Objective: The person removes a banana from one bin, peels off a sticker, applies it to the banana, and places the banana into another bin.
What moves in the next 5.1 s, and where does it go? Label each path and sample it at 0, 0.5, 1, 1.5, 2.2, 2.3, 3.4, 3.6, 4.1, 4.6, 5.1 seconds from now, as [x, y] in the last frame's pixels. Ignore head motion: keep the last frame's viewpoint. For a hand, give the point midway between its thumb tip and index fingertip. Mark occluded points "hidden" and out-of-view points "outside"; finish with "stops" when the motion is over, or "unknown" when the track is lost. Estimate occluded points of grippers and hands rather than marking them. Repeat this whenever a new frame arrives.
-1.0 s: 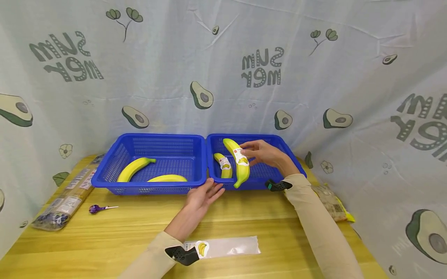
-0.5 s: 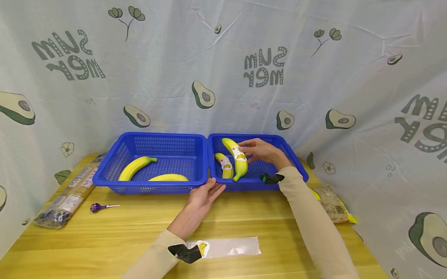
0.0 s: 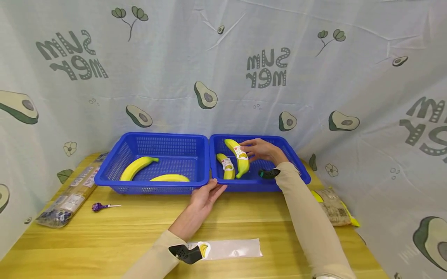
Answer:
yellow banana with label: [241, 157] [241, 160] [239, 163] [238, 165] [239, 165] [239, 165] [235, 164] stops
left hand: [224, 181] [223, 181] [223, 180] [223, 181] [224, 181] [224, 180] [216, 192] [209, 193] [190, 196] [169, 193] [151, 190]
right hand: [248, 148] [249, 152] [248, 157] [249, 161] [251, 162] [251, 162] [245, 149] [242, 149] [231, 149] [212, 148] [196, 147]

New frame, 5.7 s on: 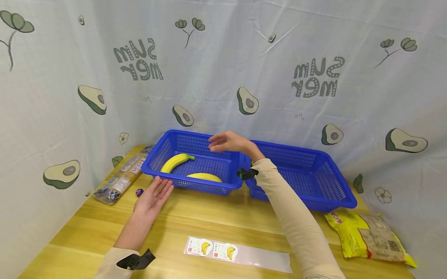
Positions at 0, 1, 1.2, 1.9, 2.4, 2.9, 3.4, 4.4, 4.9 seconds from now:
yellow banana with green stem: [175, 160] [175, 160] [175, 160] [175, 160] [178, 162] [179, 162] [181, 164] [199, 148] [213, 147]
left hand: [167, 178] [154, 170] stops
right hand: [217, 146] [203, 148] [200, 151] [195, 156] [196, 157] [196, 159] [200, 162] [219, 148] [234, 148]

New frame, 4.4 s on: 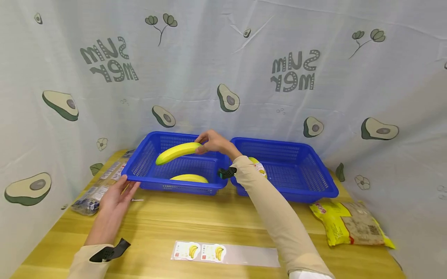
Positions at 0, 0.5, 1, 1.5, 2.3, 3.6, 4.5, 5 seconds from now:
yellow banana with green stem: [179, 150] [193, 147] [205, 149] [216, 158] [234, 181] [231, 203] [229, 212] [230, 212]
left hand: [133, 174] [132, 175] [132, 175] [132, 175] [159, 186] [210, 209] [211, 219] [212, 219]
right hand: [202, 148] [216, 147] [230, 151] [243, 161] [261, 186] [257, 211] [253, 218] [253, 218]

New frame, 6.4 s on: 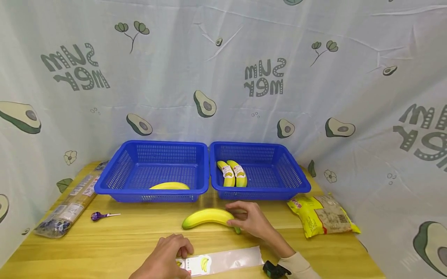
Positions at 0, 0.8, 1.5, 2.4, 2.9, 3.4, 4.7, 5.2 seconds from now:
white sticker backing strip: [210, 263] [214, 265] [218, 241] [213, 230] [212, 230] [209, 229] [209, 224] [211, 223]
banana picture sticker: [198, 265] [202, 264] [215, 239] [214, 228] [214, 227] [216, 223] stops
left hand: [198, 271] [203, 263] [211, 232] [210, 225] [211, 224] [214, 223] [213, 219] [211, 217]
right hand: [235, 217] [230, 217] [219, 233] [216, 227] [217, 226] [216, 223] [222, 223] [223, 221]

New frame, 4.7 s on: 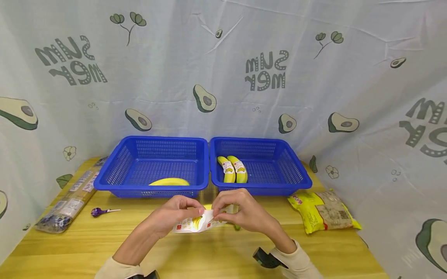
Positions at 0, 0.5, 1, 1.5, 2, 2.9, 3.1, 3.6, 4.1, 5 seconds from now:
white sticker backing strip: [209, 222] [210, 221] [211, 224] [213, 234] [214, 243] [218, 248] stops
banana picture sticker: [217, 219] [219, 219] [218, 221] [216, 226] [219, 227] [218, 223] [217, 223] [215, 219] [211, 208] [209, 206]
left hand: [213, 216] [210, 214] [211, 220] [211, 231] [211, 239] [211, 238] [213, 232] [212, 221] [208, 212] [208, 210]
right hand: [221, 221] [223, 218] [222, 216] [221, 220] [221, 220] [217, 218] [217, 218] [218, 215] [220, 205] [220, 203]

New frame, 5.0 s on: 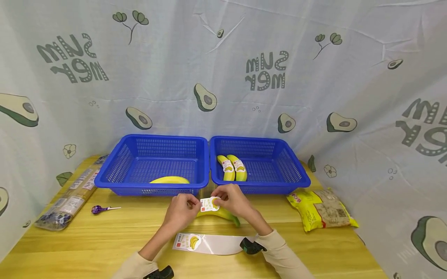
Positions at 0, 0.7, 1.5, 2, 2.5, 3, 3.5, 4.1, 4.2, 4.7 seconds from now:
yellow banana with green stem: [212, 213] [212, 213] [212, 213] [214, 218] [215, 217] [213, 216] [211, 219] [211, 220] [211, 221] [216, 222]
banana picture sticker: [210, 204] [209, 208] [211, 210] [211, 211] [211, 211] [212, 213] [212, 213] [212, 214] [213, 214] [216, 214]
left hand: [208, 208] [205, 213] [208, 216] [210, 216] [214, 214] [213, 216] [212, 218] [211, 220] [210, 219] [213, 216]
right hand: [220, 201] [220, 205] [224, 207] [226, 208] [222, 212] [224, 214] [224, 215] [226, 217] [225, 215] [221, 210]

